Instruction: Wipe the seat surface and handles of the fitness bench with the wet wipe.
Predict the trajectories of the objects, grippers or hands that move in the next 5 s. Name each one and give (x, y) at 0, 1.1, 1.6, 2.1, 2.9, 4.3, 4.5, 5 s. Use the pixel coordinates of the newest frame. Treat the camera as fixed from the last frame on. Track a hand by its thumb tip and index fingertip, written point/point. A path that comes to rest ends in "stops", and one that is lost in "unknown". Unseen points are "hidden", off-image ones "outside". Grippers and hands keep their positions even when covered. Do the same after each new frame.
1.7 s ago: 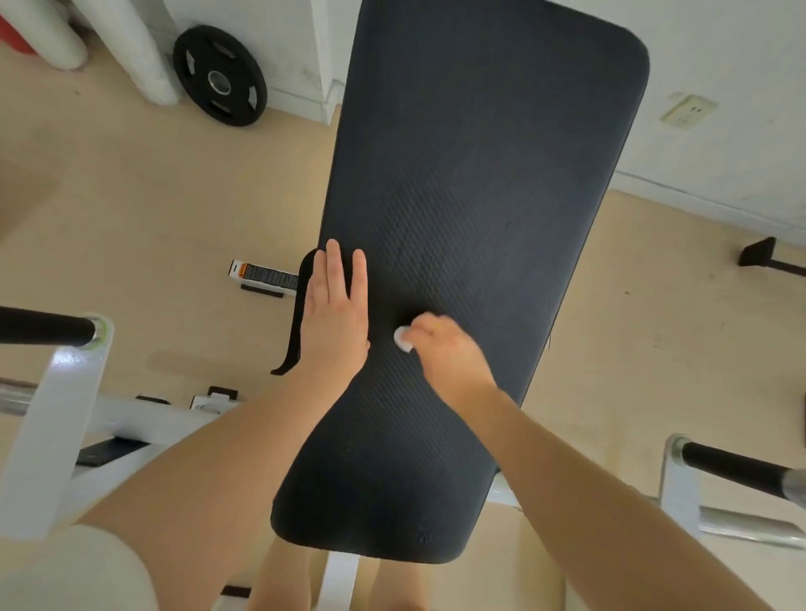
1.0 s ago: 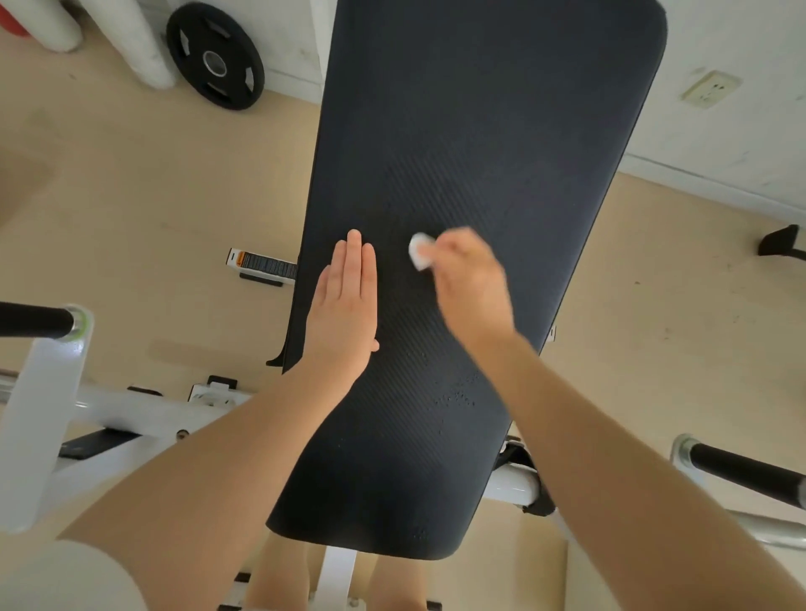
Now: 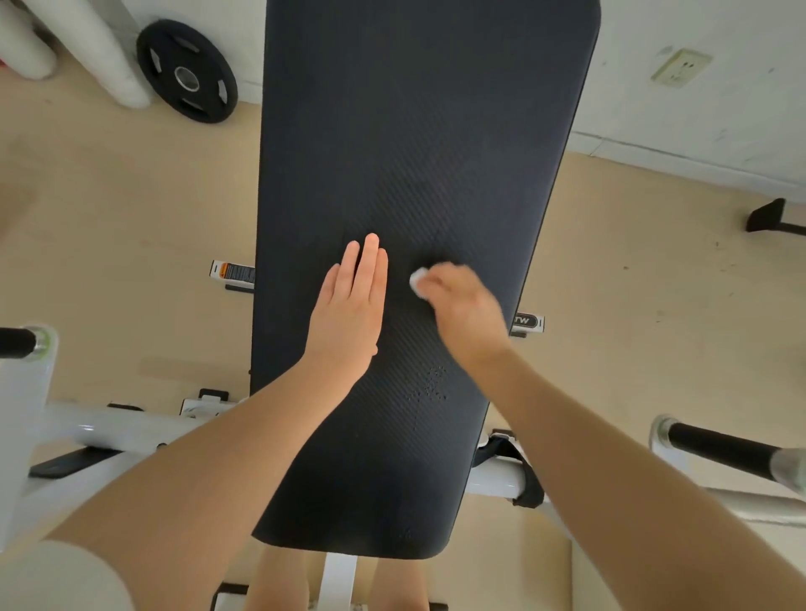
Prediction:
small white wet wipe: (419, 282) (466, 241) (508, 255) (474, 381) (463, 313) (396, 272) (371, 343) (365, 260)
left hand: (377, 333)/(378, 243) (370, 332)/(376, 257) (392, 435)/(373, 341) (405, 404)/(387, 318) (346, 401)/(341, 320) (338, 391)/(345, 323) (338, 397)/(334, 324) (274, 421)/(270, 339)
right hand: (442, 288)/(425, 283) (486, 254)/(467, 248) (508, 253)/(514, 265) (485, 378)/(477, 389) (474, 313)/(463, 314) (402, 279)/(404, 275) (390, 365)/(375, 351) (368, 266)/(372, 270)

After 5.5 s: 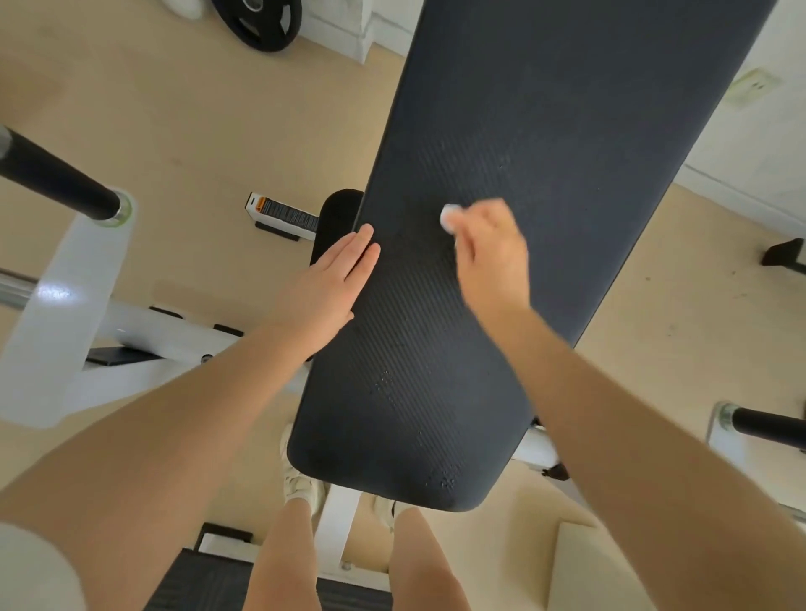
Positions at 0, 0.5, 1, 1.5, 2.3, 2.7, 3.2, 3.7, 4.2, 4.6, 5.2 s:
small white wet wipe: (450, 217) (382, 328) (371, 281) (386, 130) (368, 237) (331, 350) (354, 381) (373, 325) (423, 298) (397, 379) (409, 397)
left hand: (350, 303)/(371, 237) (345, 298)/(338, 227) (361, 301)/(350, 247) (356, 293)/(348, 243) (308, 277)/(333, 269) (313, 329)/(329, 314) (317, 379)/(324, 323) (325, 377)/(329, 320) (342, 414)/(349, 340) (351, 410)/(354, 333) (372, 416)/(379, 332)
right hand: (460, 224)/(454, 228) (392, 326)/(375, 316) (384, 298)/(367, 283) (394, 144)/(384, 140) (378, 251)/(368, 240) (347, 362)/(326, 338) (369, 400)/(348, 368) (385, 338)/(375, 328) (428, 313)/(413, 307) (408, 385)/(393, 369) (421, 415)/(405, 383)

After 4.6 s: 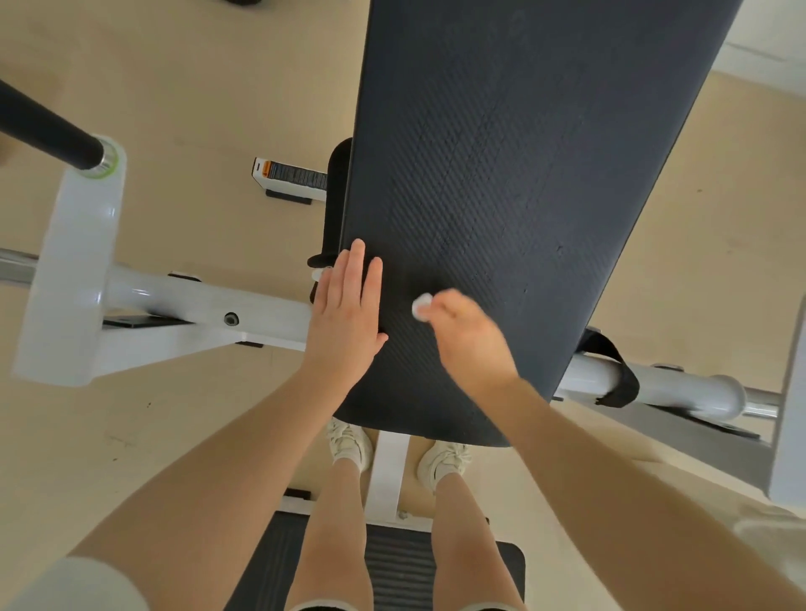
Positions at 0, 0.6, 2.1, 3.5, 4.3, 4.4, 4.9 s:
small white wet wipe: (422, 306) (438, 328) (556, 268) (524, 393) (529, 369) (544, 320) (485, 413)
left hand: (379, 349)/(370, 265) (402, 353)/(396, 260) (458, 365)/(467, 279) (456, 358)/(465, 276) (435, 417)/(460, 353) (431, 421)/(457, 355) (424, 416)/(455, 357)
right hand: (434, 310)/(416, 298) (453, 345)/(432, 313) (546, 281)/(552, 286) (540, 409)/(519, 385) (542, 390)/(529, 376) (555, 340)/(548, 325) (502, 433)/(486, 414)

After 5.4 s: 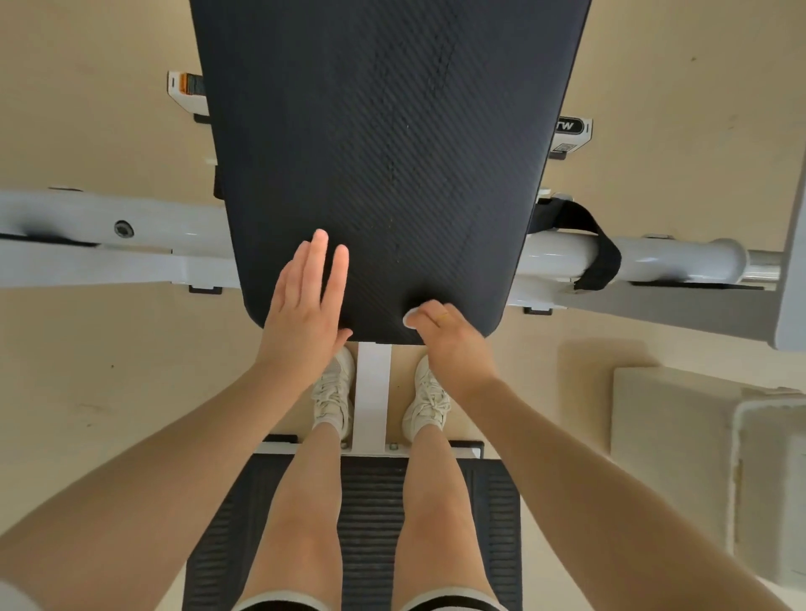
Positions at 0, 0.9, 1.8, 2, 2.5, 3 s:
small white wet wipe: (411, 317) (388, 223) (366, 127) (367, 161) (367, 171) (331, 299)
left hand: (342, 329)/(337, 246) (347, 295)/(291, 199) (325, 232)/(280, 131) (317, 238)/(275, 150) (299, 277)/(277, 191) (263, 281)/(272, 204)
right hand: (434, 337)/(404, 307) (399, 231)/(392, 226) (376, 132)/(372, 123) (383, 178)/(367, 164) (378, 185)/(375, 179) (349, 308)/(332, 281)

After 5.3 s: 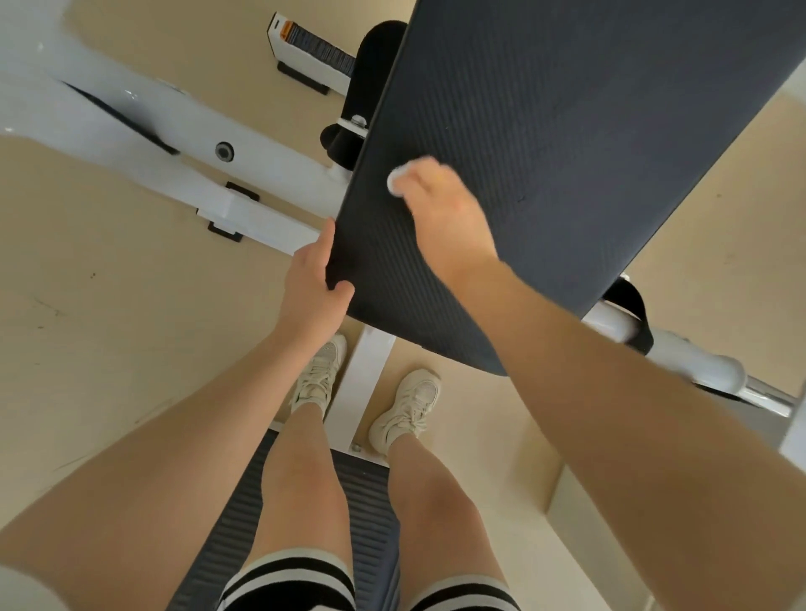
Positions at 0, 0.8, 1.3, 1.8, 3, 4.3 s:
small white wet wipe: (398, 179) (439, 270) (570, 108) (504, 249) outside outside
left hand: (344, 280)/(328, 216) (391, 285)/(395, 187) (440, 244)/(445, 136) (437, 241)/(438, 141) outside outside
right hand: (418, 195)/(400, 177) (460, 290)/(435, 259) (580, 145)/(564, 116) (524, 263)/(503, 246) outside outside

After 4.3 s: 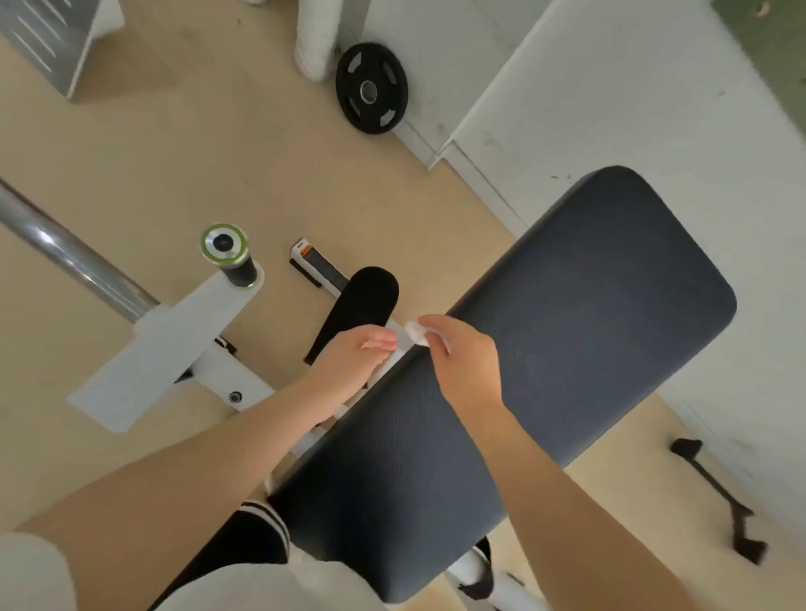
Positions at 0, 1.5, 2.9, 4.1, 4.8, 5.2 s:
small white wet wipe: (418, 333) (449, 304) (656, 191) hidden hidden (595, 442)
left hand: (384, 345)/(399, 331) (457, 318)/(448, 306) (622, 212)/(636, 156) (605, 375)/(655, 339) (571, 408)/(641, 367) (557, 422)/(606, 400)
right hand: (432, 330)/(420, 314) (467, 303)/(446, 300) (653, 179)/(641, 171) (630, 393)/(622, 387) (575, 450)/(568, 433) (600, 446)/(591, 430)

